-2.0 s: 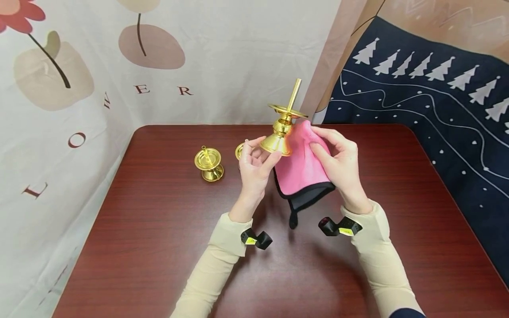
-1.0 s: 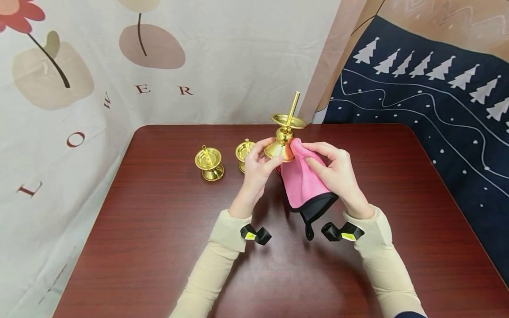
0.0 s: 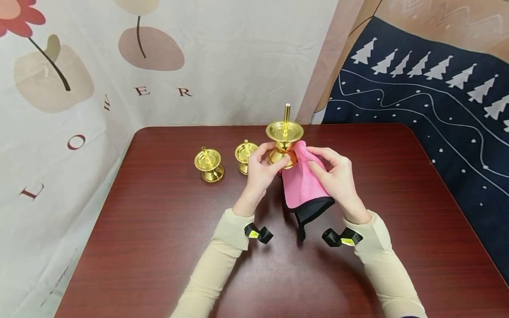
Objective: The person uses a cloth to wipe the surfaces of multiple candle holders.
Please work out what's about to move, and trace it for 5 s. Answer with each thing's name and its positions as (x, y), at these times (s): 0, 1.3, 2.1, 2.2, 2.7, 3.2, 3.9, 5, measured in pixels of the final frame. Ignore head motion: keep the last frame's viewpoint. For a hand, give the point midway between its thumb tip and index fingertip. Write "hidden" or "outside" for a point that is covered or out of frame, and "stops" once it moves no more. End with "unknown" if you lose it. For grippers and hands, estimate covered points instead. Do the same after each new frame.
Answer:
gold candle holder: (284, 141) (322, 147) (336, 152) (335, 153) (331, 160) (329, 162) stops
pink cloth with black edge: (305, 182) (351, 191) (361, 196) (361, 197) (361, 199) (361, 200) (357, 201) (349, 197)
left hand: (277, 152) (314, 152) (327, 158) (327, 159) (322, 166) (320, 169) (316, 168) (289, 175)
right hand: (301, 156) (358, 165) (369, 171) (369, 173) (369, 175) (368, 176) (363, 175) (354, 173)

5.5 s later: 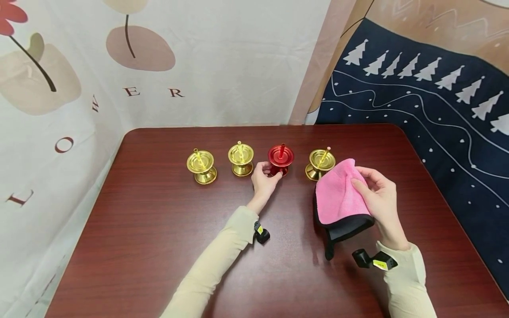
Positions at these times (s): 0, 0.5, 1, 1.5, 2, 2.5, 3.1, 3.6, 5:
red candle holder: (280, 160) (280, 160) (280, 160) (280, 161) (284, 161) (286, 160) (284, 156) (286, 155) (287, 150)
pink cloth with black edge: (342, 199) (341, 198) (341, 198) (339, 197) (332, 191) (321, 175) (312, 163) (307, 159) (306, 160)
left hand: (269, 168) (272, 166) (272, 165) (273, 167) (276, 169) (276, 167) (275, 163) (279, 161) (277, 156)
right hand: (346, 175) (345, 175) (345, 175) (344, 174) (338, 166) (328, 148) (315, 136) (305, 139) (310, 139)

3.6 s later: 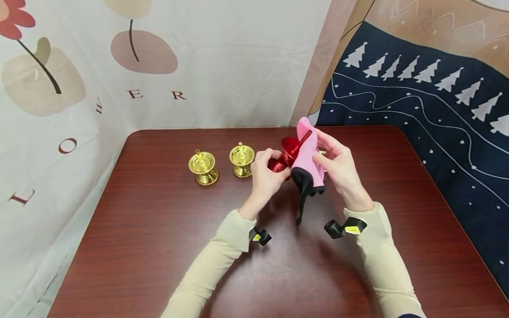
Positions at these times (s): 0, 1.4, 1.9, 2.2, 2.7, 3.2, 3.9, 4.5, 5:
red candle holder: (286, 155) (288, 150) (288, 154) (287, 152) (280, 152) stops
pink cloth with black edge: (307, 159) (306, 161) (305, 161) (305, 159) (310, 162) (297, 166) (307, 156) (300, 132) (304, 134)
left hand: (280, 161) (277, 156) (278, 156) (278, 156) (273, 158) (269, 153) stops
right hand: (305, 140) (310, 139) (306, 137) (309, 134) (312, 136) (296, 146) (307, 138) (294, 132) (297, 131)

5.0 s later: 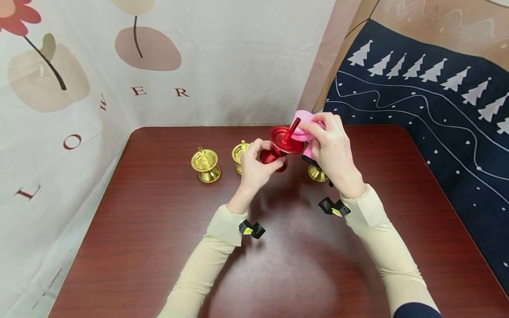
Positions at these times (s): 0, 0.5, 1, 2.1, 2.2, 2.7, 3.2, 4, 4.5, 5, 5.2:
pink cloth with black edge: (307, 133) (302, 152) (301, 147) (305, 142) (308, 144) (296, 168) (303, 158) (310, 158) (313, 157) (311, 160) (309, 167)
right hand: (300, 129) (291, 146) (295, 142) (304, 137) (304, 139) (288, 141) (294, 147) (303, 141) (305, 129) (304, 140) (301, 145)

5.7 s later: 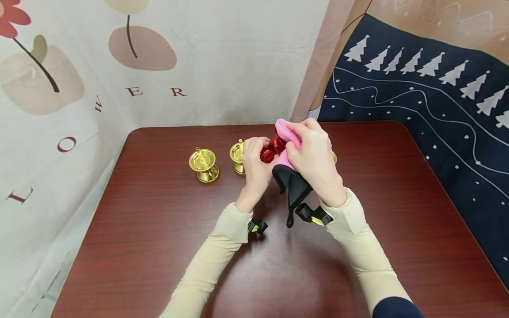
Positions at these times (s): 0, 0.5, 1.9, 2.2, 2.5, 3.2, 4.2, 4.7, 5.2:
red candle holder: (276, 145) (271, 142) (284, 130) (284, 128) (285, 127) (275, 122) (275, 128) (272, 126) (276, 129)
pink cloth with black edge: (288, 161) (297, 159) (291, 166) (290, 166) (289, 165) (290, 165) (289, 159) (288, 174) (287, 162)
left hand: (268, 147) (262, 146) (273, 146) (267, 142) (268, 142) (258, 139) (259, 143) (254, 142) (261, 143)
right hand: (280, 132) (285, 140) (293, 135) (293, 135) (293, 134) (291, 141) (287, 136) (283, 150) (285, 137)

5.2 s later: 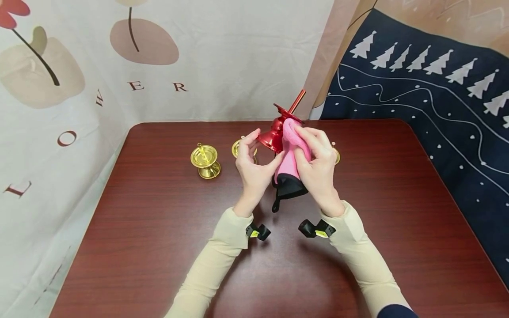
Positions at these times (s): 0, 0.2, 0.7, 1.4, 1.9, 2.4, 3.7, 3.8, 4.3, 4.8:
pink cloth with black edge: (290, 161) (287, 163) (288, 161) (288, 160) (291, 173) (290, 165) (292, 174) (297, 175) (288, 168) (295, 161)
right hand: (289, 135) (279, 144) (285, 133) (284, 131) (278, 152) (293, 136) (284, 147) (286, 149) (285, 141) (296, 135)

